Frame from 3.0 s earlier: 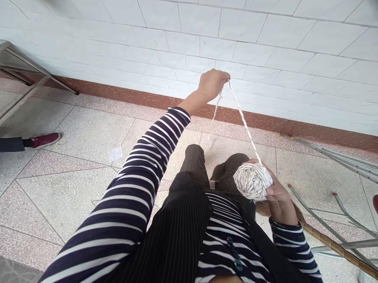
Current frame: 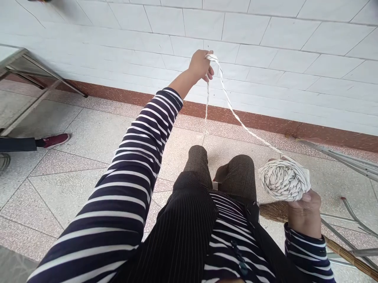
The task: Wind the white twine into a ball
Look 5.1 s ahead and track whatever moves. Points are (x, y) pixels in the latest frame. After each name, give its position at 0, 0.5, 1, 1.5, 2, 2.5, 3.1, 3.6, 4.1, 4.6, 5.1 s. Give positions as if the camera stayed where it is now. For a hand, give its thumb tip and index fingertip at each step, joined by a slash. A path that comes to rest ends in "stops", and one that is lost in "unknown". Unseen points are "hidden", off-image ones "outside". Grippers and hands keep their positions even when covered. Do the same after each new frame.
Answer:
ball of white twine: (284, 180) (284, 178) (277, 178) (251, 169) (239, 176) (236, 178) (236, 179) (236, 179) (234, 179) (234, 180) (239, 177)
left hand: (212, 50)/(215, 61) (219, 68)/(220, 73) (218, 86)/(221, 85) (237, 148)/(240, 145) (231, 160)/(232, 162) (223, 154)/(222, 158) (231, 166)/(234, 166) (224, 163)/(225, 166) (224, 163)/(223, 165) (224, 172)/(227, 169) (216, 165)/(215, 170)
right hand: (296, 187)/(285, 161) (297, 184)/(289, 163) (289, 183)/(277, 159) (259, 172)/(252, 155) (246, 180)/(239, 163) (240, 181)/(234, 167) (239, 181)/(235, 167) (239, 181)/(235, 167) (237, 182)/(233, 169) (236, 182)/(233, 169) (242, 178)/(238, 166)

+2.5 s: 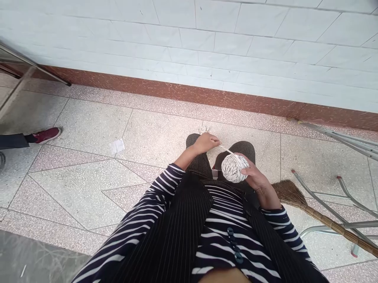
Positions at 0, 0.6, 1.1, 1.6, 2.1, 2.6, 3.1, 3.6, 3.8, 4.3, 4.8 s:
ball of white twine: (235, 167) (235, 168) (235, 168) (234, 168) (233, 169) (238, 166) (232, 171) (228, 175) (233, 174) (247, 169) (251, 171)
left hand: (221, 143)/(220, 147) (230, 155)/(233, 155) (223, 152)/(224, 155) (223, 152)/(222, 154) (222, 161)/(226, 158) (214, 155)/(213, 159) (216, 145)/(213, 152) (221, 161)/(218, 166) (226, 161)/(225, 163) (235, 163)/(239, 156) (231, 159)/(232, 164)
right hand: (239, 171)/(233, 156) (239, 170)/(234, 156) (239, 170)/(234, 156) (236, 171)/(232, 157) (235, 171)/(232, 158) (241, 167)/(237, 154) (234, 177)/(229, 160) (235, 186)/(224, 161) (242, 184)/(232, 158) (254, 173)/(241, 155) (259, 173)/(247, 154)

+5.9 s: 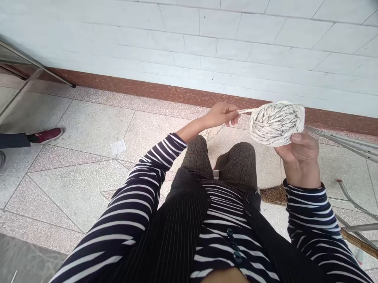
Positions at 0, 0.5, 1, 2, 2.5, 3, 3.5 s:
ball of white twine: (276, 123) (277, 129) (276, 129) (304, 81) (278, 86) (237, 140) (234, 155)
left hand: (240, 116)/(237, 122) (237, 97)/(239, 101) (243, 70)/(243, 77) (238, 100)/(238, 106) (234, 128)/(232, 135) (230, 126)/(230, 133) (232, 135)/(230, 141)
right hand: (285, 136)/(288, 102) (287, 137)/(284, 106) (286, 139)/(283, 107) (306, 95)/(334, 50) (261, 103)/(294, 72) (237, 144)/(239, 131) (234, 155)/(233, 144)

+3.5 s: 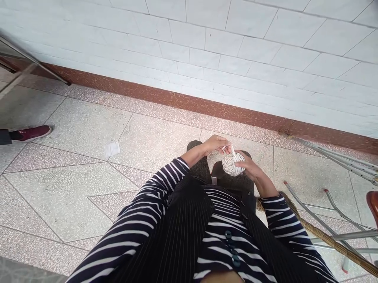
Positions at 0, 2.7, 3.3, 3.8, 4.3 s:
ball of white twine: (233, 164) (275, 163) (279, 165) (281, 159) (259, 131)
left hand: (233, 145)/(230, 150) (229, 83)/(232, 86) (221, 89)/(228, 92) (223, 120)/(224, 123) (253, 113)/(258, 115)
right hand: (234, 164)/(233, 153) (287, 168)/(277, 142) (294, 169)/(286, 143) (296, 162)/(288, 140) (269, 132)/(257, 115)

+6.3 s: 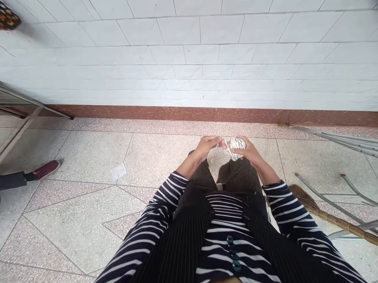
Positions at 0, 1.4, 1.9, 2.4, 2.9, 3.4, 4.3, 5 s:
ball of white twine: (237, 148) (252, 166) (278, 177) (299, 168) (249, 166) (240, 165) (259, 155) (280, 145)
left hand: (224, 138)/(225, 146) (223, 165)/(224, 158) (226, 160)/(227, 156) (221, 151)/(224, 153) (216, 137)/(221, 145) (233, 138)/(233, 147) (175, 118)/(184, 120) (147, 108)/(154, 114)
right hand: (230, 150)/(234, 139) (260, 162)/(246, 152) (299, 178)/(270, 154) (309, 166)/(289, 149) (256, 164)/(246, 152) (246, 166)/(237, 152) (260, 156)/(257, 147) (272, 142)/(284, 135)

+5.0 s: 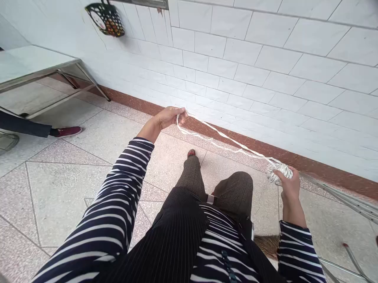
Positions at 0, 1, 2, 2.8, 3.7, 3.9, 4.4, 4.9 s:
ball of white twine: (280, 174) (253, 169) (233, 183) (248, 171) (247, 142) (249, 139) (226, 175) (227, 178)
left hand: (182, 107)/(185, 113) (216, 121)/(212, 124) (223, 170)/(222, 173) (222, 143)/(226, 147) (221, 161)/(224, 164) (223, 167)/(225, 171) (221, 164)/(217, 167) (218, 164)/(216, 168)
right hand: (273, 168)/(285, 167) (260, 164)/(254, 162) (235, 178)/(232, 173) (255, 165)/(244, 156) (248, 145)/(254, 131) (241, 145)/(253, 132) (227, 172)/(226, 165) (227, 177)/(225, 169)

